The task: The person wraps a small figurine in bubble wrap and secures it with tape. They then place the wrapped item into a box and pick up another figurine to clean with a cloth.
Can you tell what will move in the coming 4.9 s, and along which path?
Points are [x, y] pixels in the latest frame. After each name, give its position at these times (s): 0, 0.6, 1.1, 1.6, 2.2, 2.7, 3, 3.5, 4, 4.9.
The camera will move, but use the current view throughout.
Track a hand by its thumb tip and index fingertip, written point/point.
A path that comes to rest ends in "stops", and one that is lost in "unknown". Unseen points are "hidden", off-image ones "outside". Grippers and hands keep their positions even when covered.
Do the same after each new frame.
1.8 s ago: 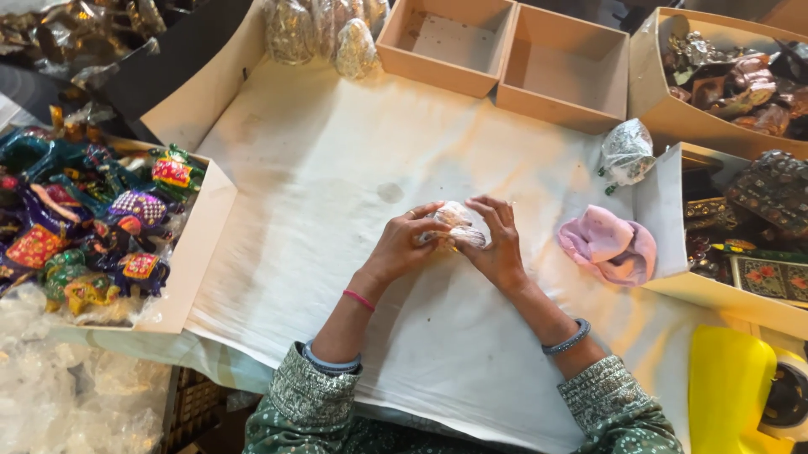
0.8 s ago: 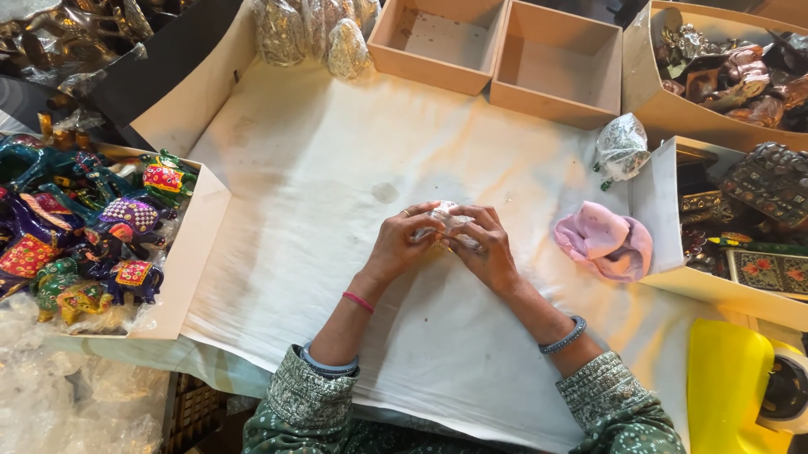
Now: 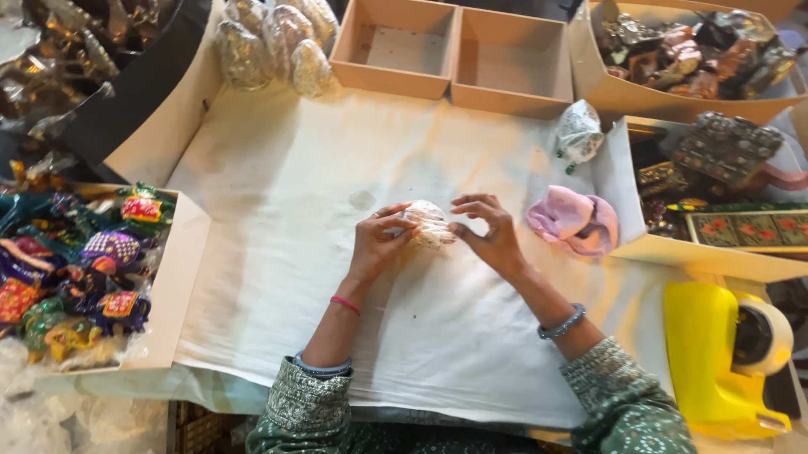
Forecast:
small plastic-wrapped copper figurine: [427, 224] [442, 211] [451, 216] [451, 217] [453, 214] [441, 201] [435, 203] [424, 200] [433, 207] [439, 209]
piece of clear tape: hidden hidden hidden [791, 429] outside [610, 343] [452, 221] [432, 201] [438, 199] hidden
left hand: [418, 230]/[416, 223] [431, 220]/[428, 213] [441, 225]/[437, 217] [442, 226]/[438, 218] [444, 222]/[440, 215] [433, 208]/[430, 204] [430, 209]/[428, 202] [430, 212]/[427, 208] stops
right hand: [448, 230]/[452, 214] [700, 311]/[709, 304] [806, 409]/[794, 405] [794, 415]/[789, 421] outside [610, 359]/[614, 351] [452, 239]/[462, 236] [430, 215]/[443, 212] [446, 212]/[435, 198] [459, 181]/[472, 180]

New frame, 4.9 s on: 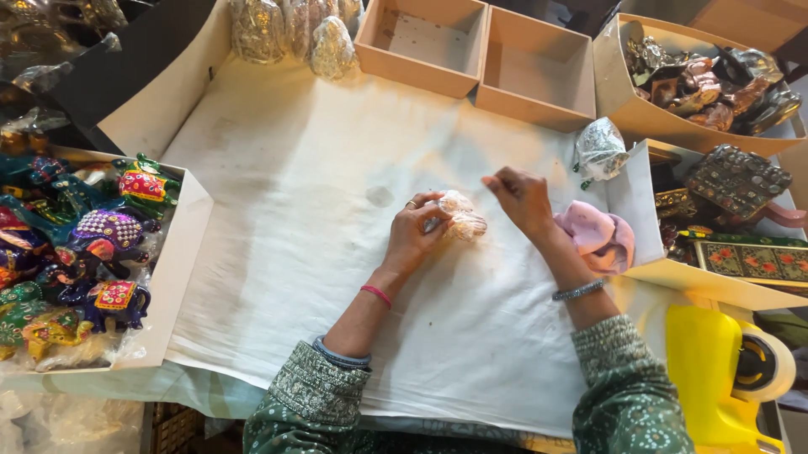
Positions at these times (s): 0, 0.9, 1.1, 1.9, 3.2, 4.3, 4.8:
small plastic-wrapped copper figurine: [460, 218] [456, 210] [459, 207] [483, 196] [447, 190] [460, 201] [460, 192]
left hand: [452, 223]/[449, 218] [450, 217]/[437, 185] [434, 203]/[435, 191] [440, 208]/[447, 204] [419, 194]/[423, 195] [426, 205]/[425, 192] [416, 212]/[414, 207]
right hand: [478, 190]/[492, 190] [466, 219]/[478, 192] [514, 205]/[505, 175] [496, 198]/[488, 190] [448, 219]/[454, 202] [453, 221]/[464, 204] [453, 207]/[463, 201]

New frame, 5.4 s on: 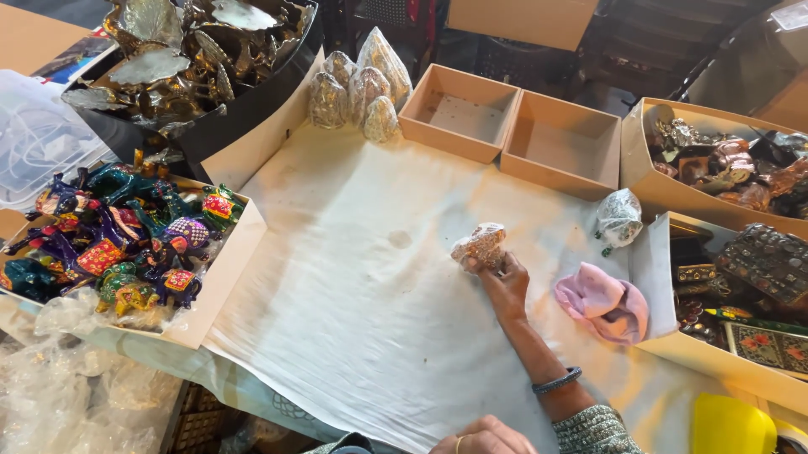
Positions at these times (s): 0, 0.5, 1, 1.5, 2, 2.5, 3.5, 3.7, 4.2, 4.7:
small plastic-wrapped copper figurine: [480, 247] [480, 248] [439, 198] [370, 131] [362, 122] stops
right hand: [471, 259]/[486, 260] [471, 262]/[485, 260] [436, 214]/[454, 209] [370, 147]/[384, 135] [368, 142]/[381, 114] [370, 147]/[387, 145] [400, 130]/[415, 102] [396, 138]/[410, 86] [395, 147]/[397, 94] [381, 134]/[378, 114]

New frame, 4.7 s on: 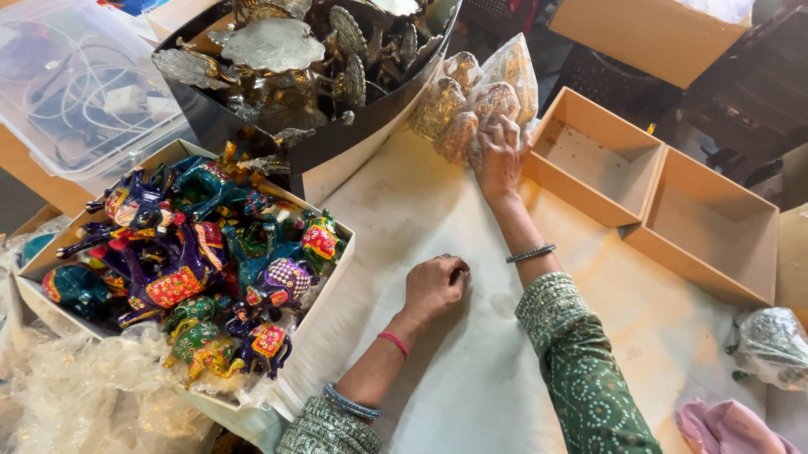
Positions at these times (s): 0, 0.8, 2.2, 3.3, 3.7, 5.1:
left hand: [466, 275]/[466, 274] [467, 303]/[466, 291] [580, 364]/[579, 356] [589, 367]/[589, 361] [586, 372]/[585, 365] [581, 371]/[579, 362]
right hand: [474, 156]/[478, 133] [644, 366]/[664, 338] outside [806, 288]/outside outside outside

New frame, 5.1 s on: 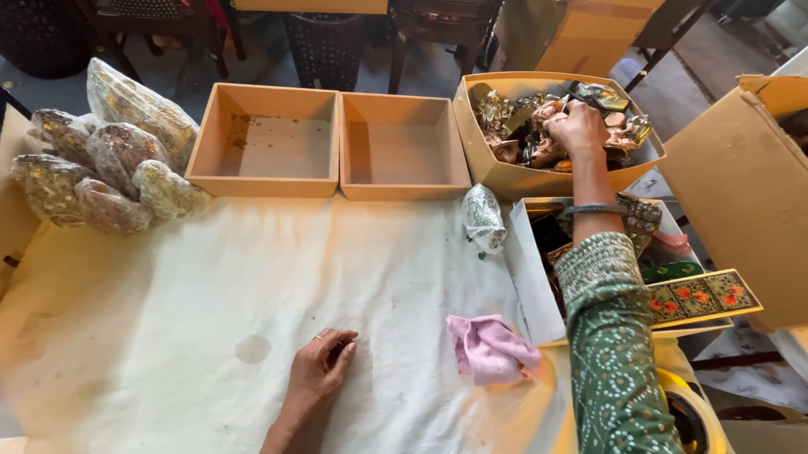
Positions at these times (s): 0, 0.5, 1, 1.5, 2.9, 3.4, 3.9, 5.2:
copper seated Buddha figurine: hidden hidden [569, 157] [569, 157] [569, 157] [565, 158] [561, 158] [347, 322]
copper figurine: [550, 120] [535, 99] [514, 133] stops
left hand: [353, 345]/[354, 336] [353, 346]/[354, 336] [354, 344]/[355, 334] [354, 343]/[355, 334] [353, 343]/[354, 333] [353, 342]/[354, 333] [356, 340]/[355, 331] [352, 327]/[347, 291]
right hand: [546, 127]/[567, 115] [556, 106]/[559, 91] [550, 91]/[557, 84] [560, 142]/[559, 137] [555, 104]/[554, 94] [533, 131]/[548, 125] [555, 144]/[561, 141] [375, 261]/[375, 251]

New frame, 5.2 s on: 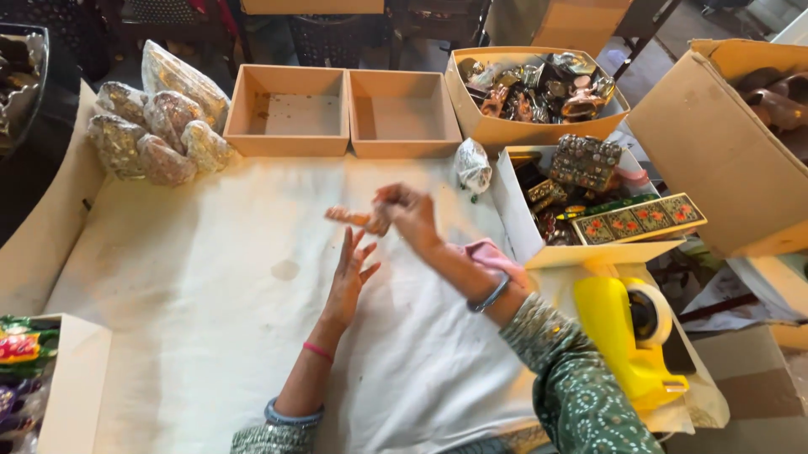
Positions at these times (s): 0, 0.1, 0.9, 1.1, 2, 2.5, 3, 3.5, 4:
pink cloth: [490, 261] [490, 261] [459, 268] [369, 259] [361, 274] [380, 261] [373, 270] [377, 255] [412, 237]
copper seated Buddha figurine: [359, 219] [347, 239] [352, 280] [354, 288] [358, 279] [360, 274] [358, 274] [357, 291] [342, 280]
left hand: [361, 255]/[356, 232] [347, 249]/[355, 234] [331, 251]/[369, 260] [331, 252]/[368, 261] [347, 256]/[360, 274] [335, 250]/[370, 265] [333, 250]/[369, 265] [341, 253]/[364, 243] [322, 252]/[358, 239]
right hand: [378, 203]/[378, 195] [362, 238]/[363, 225] [465, 275]/[464, 255] [392, 273]/[378, 250] [364, 281]/[356, 259] [391, 248]/[390, 234] [369, 263]/[372, 250] [370, 259]/[374, 234] [413, 229]/[410, 224]

